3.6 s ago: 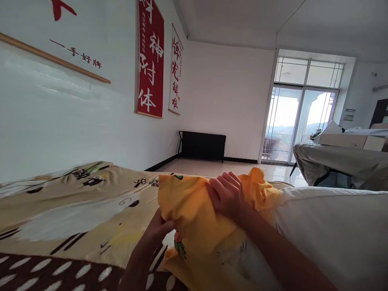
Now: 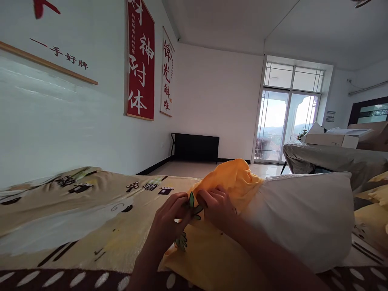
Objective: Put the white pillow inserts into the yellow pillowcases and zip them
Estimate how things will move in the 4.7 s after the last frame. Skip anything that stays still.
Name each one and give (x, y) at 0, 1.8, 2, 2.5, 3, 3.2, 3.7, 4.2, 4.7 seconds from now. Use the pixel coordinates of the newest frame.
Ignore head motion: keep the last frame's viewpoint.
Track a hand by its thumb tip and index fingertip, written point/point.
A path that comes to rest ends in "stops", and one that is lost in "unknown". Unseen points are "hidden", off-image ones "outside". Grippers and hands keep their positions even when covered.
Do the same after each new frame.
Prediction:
white pillow insert: (297, 218) (314, 226) stops
left hand: (187, 208)/(191, 201) (174, 201)/(169, 207) (178, 199)/(174, 199) (168, 197)/(166, 189) (159, 198)/(159, 196) (156, 200)/(154, 202) (168, 205)/(159, 215) (168, 202)/(164, 209) (170, 203)/(171, 204)
right hand: (201, 195)/(202, 203) (181, 186)/(180, 191) (182, 187)/(179, 192) (186, 189)/(185, 192) (175, 196)/(174, 197) (168, 203)/(170, 201) (175, 193)/(174, 194) (169, 194)/(176, 198) (170, 194)/(170, 198)

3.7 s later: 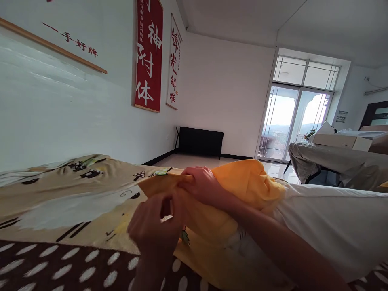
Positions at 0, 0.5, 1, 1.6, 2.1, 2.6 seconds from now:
left hand: (176, 195)/(167, 204) (175, 192)/(171, 198) (177, 193)/(179, 195) (165, 190)/(151, 185) (179, 190)/(172, 197) (171, 187)/(167, 188)

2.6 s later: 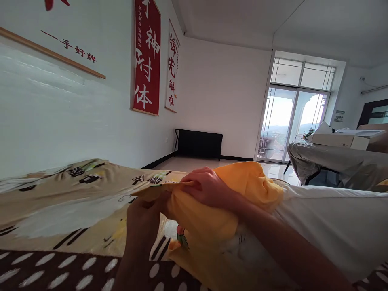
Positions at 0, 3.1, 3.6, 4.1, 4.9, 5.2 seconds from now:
yellow pillowcase: (215, 220) (194, 202) (194, 211) (208, 213) (218, 224) (211, 226)
white pillow insert: (321, 228) (287, 229) (304, 233) (326, 243) (316, 234) (307, 238)
right hand: (184, 186)/(183, 188) (269, 179)/(266, 170) (262, 182)/(257, 181) (276, 205)/(264, 203) (264, 189)/(256, 179) (257, 193)/(260, 191)

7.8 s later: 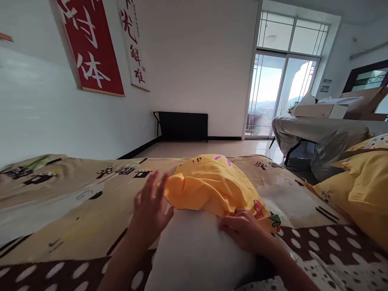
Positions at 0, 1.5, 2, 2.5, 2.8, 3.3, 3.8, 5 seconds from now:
yellow pillowcase: (215, 188) (212, 219) (213, 213) (217, 218) stops
white pillow insert: (200, 247) (200, 247) (200, 247) (200, 247) (200, 247) (200, 247) (200, 247) outside
left hand: (171, 201)/(167, 175) outside/(157, 285) (173, 199)/(174, 209) unknown
right hand: (224, 229)/(218, 234) (286, 264)/(277, 276) (256, 192)/(253, 202) (270, 192)/(266, 195) (268, 209)/(267, 208) (246, 211)/(247, 212) (250, 202)/(252, 207) (248, 218)/(251, 230)

